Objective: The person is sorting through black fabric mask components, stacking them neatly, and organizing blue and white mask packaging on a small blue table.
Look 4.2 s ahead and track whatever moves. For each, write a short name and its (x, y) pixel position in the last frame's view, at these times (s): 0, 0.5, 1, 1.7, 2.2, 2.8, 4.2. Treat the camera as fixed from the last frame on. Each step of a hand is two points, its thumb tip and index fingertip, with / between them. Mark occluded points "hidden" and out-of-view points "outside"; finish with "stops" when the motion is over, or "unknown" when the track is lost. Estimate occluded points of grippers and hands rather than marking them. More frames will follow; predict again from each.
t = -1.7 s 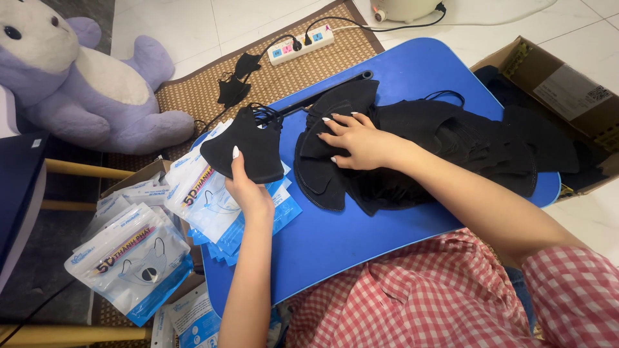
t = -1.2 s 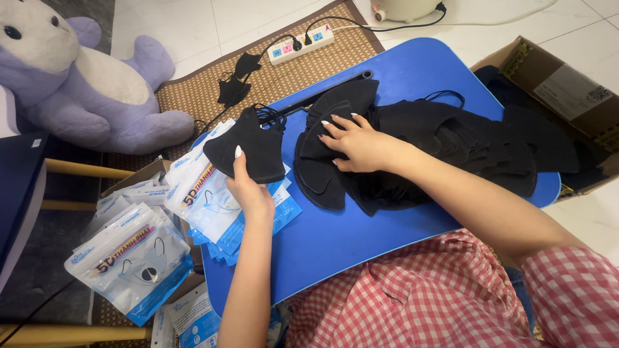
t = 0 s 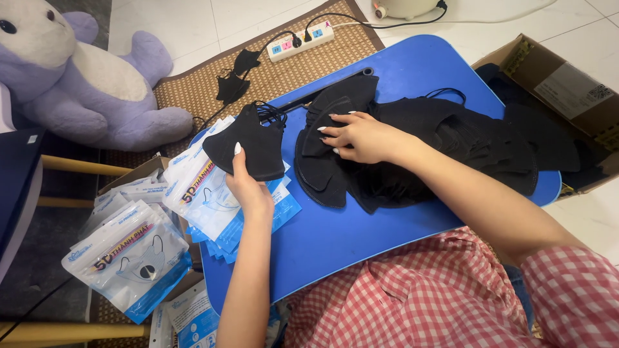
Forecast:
stack of black masks: (247, 146) (248, 146) (250, 146) (273, 149) (275, 149) (275, 149) (270, 149)
black face mask: (324, 133) (325, 134) (342, 76) (332, 97) (329, 116) (337, 141) (302, 86)
left hand: (240, 140)/(236, 152) (242, 139)/(237, 151) (244, 149)/(235, 149) (266, 146)/(267, 140) (277, 134)/(267, 141) (276, 130)/(263, 141) (265, 147)/(268, 141)
right hand: (337, 152)/(326, 144) (333, 130)/(333, 129) (365, 68)/(374, 82) (352, 85)/(351, 68) (339, 106)/(335, 101) (331, 115)/(323, 108) (337, 100)/(328, 89)

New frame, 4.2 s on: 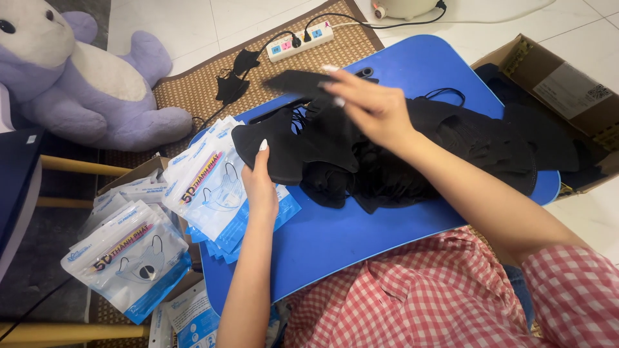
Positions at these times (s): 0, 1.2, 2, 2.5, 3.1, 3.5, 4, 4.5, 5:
stack of black masks: (270, 148) (261, 145) (242, 145) (245, 145) (247, 144) (273, 145) (300, 153) (258, 142) (242, 141)
black face mask: (302, 85) (264, 132) hidden hidden hidden hidden hidden hidden hidden
black face mask: hidden hidden (320, 144) (320, 144) (327, 89) (314, 118) (303, 146) hidden hidden
left hand: (265, 147)/(268, 140) (239, 157)/(251, 142) (238, 151)/(234, 143) (244, 140)/(237, 142) (245, 141)/(239, 144) (269, 133)/(266, 134) (290, 148)/(304, 143) (251, 121)/(244, 137) (231, 137)/(231, 154)
right hand: (337, 99)/(328, 88) (317, 178)/(288, 154) (329, 121)/(325, 98) (334, 168)/(322, 138) (333, 94)/(330, 86) (322, 118)/(325, 109) (316, 138)/(319, 134) (329, 113)/(326, 113) (331, 180)/(313, 145)

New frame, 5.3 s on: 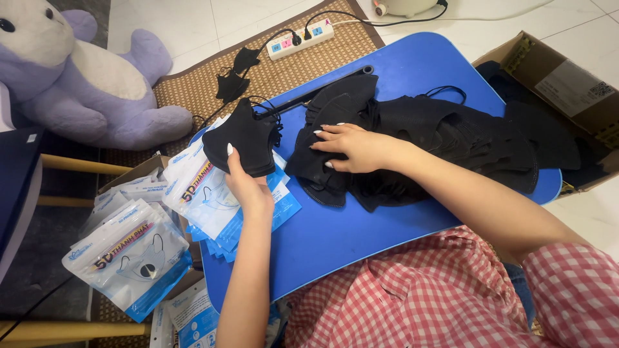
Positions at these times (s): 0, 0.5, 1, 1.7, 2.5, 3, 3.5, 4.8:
stack of black masks: (242, 140) (240, 141) (251, 140) (264, 141) (301, 154) (257, 140) (243, 141) (251, 142)
black face mask: (311, 157) (315, 99) (324, 103) (322, 112) (307, 148) hidden hidden hidden
black face mask: hidden hidden hidden hidden hidden hidden (324, 128) (323, 97)
left hand: (230, 138)/(231, 154) (228, 141)/(230, 154) (240, 137)/(239, 151) (258, 130)/(254, 141) (273, 137)/(293, 134) (256, 133)/(248, 141) (237, 137)/(234, 147) (247, 136)/(240, 141)
right hand: (330, 166)/(314, 148) (336, 104)/(328, 103) (337, 115)/(326, 96) (325, 110)/(322, 92) (341, 136)/(310, 141) (346, 106)/(321, 95) (335, 155)/(328, 126) (332, 104)/(340, 101)

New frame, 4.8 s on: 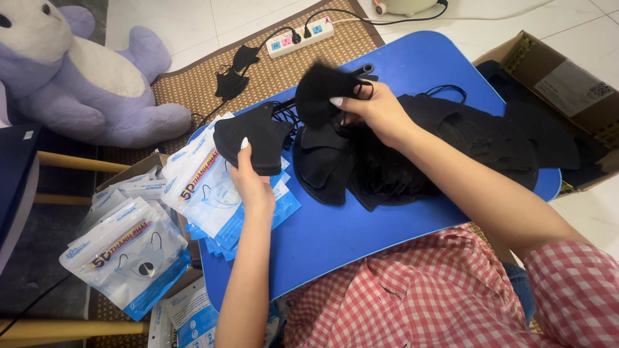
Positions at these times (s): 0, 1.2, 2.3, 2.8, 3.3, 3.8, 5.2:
stack of black masks: (251, 140) (302, 153) (248, 137) (246, 138) (283, 143) (304, 150) (300, 147)
black face mask: (324, 95) (306, 145) hidden hidden hidden hidden hidden
black face mask: hidden hidden (321, 134) (327, 95) (333, 116) (319, 131) (302, 141)
left hand: (247, 133)/(240, 139) (296, 143)/(302, 137) (240, 137)/(235, 142) (237, 145)/(233, 140) (273, 139)/(277, 132) (291, 137)/(298, 139) (298, 145)/(291, 138)
right hand: (332, 102)/(341, 100) (325, 130)/(303, 143) (333, 141)/(334, 137) (352, 72)/(352, 85) (347, 77)/(344, 87) (335, 94)/(328, 100) (331, 102)/(324, 98)

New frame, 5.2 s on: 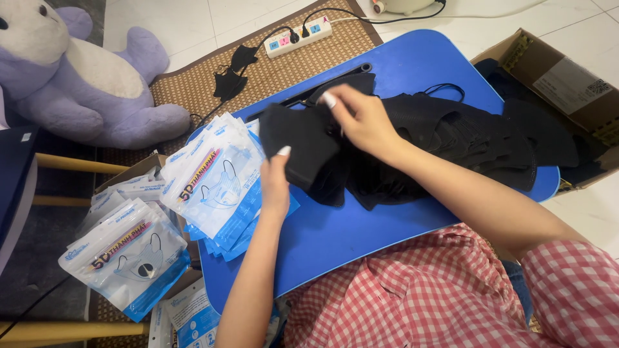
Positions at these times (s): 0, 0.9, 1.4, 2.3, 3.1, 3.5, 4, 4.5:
stack of black masks: (298, 147) (245, 135) (265, 139) (313, 136) (314, 140) (309, 142) (307, 142) (300, 138)
black face mask: hidden (317, 160) (311, 125) hidden hidden hidden hidden hidden
left hand: (296, 145)/(289, 139) (238, 144)/(239, 143) (275, 138)/(264, 139) (327, 166)/(310, 142) (325, 162)/(314, 138) (313, 154)/(309, 137) (315, 152)/(300, 131) (300, 146)/(297, 130)
right hand: (328, 102)/(321, 97) (322, 150)/(306, 144) (322, 114)/(316, 112) (295, 174)/(298, 107) (296, 157)/(299, 103) (301, 152)/(302, 122) (302, 152)/(301, 117) (311, 136)/(312, 118)

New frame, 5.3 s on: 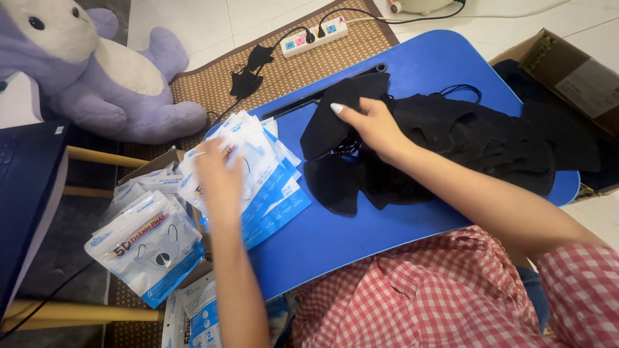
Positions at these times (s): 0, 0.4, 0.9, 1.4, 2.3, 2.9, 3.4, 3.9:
stack of black masks: (331, 124) (331, 120) (333, 120) (341, 103) (333, 129) (320, 135) hidden hidden
blue and white mask pouch: (235, 174) (237, 174) (234, 179) (265, 156) (284, 152) (280, 147) (315, 127) (315, 119)
left hand: (241, 156)/(225, 139) (215, 183)/(190, 166) (207, 190)/(191, 183) (291, 176)/(286, 177) (299, 155)/(302, 156) (301, 147)/(303, 146) (337, 156)/(327, 137) (325, 151)/(338, 130)
right hand: (329, 108)/(330, 114) (333, 105)/(330, 113) (333, 105)/(332, 112) (346, 89)/(345, 99) (341, 121)/(340, 101) (325, 135)/(318, 123) (320, 126)/(313, 117) (328, 113)/(316, 105)

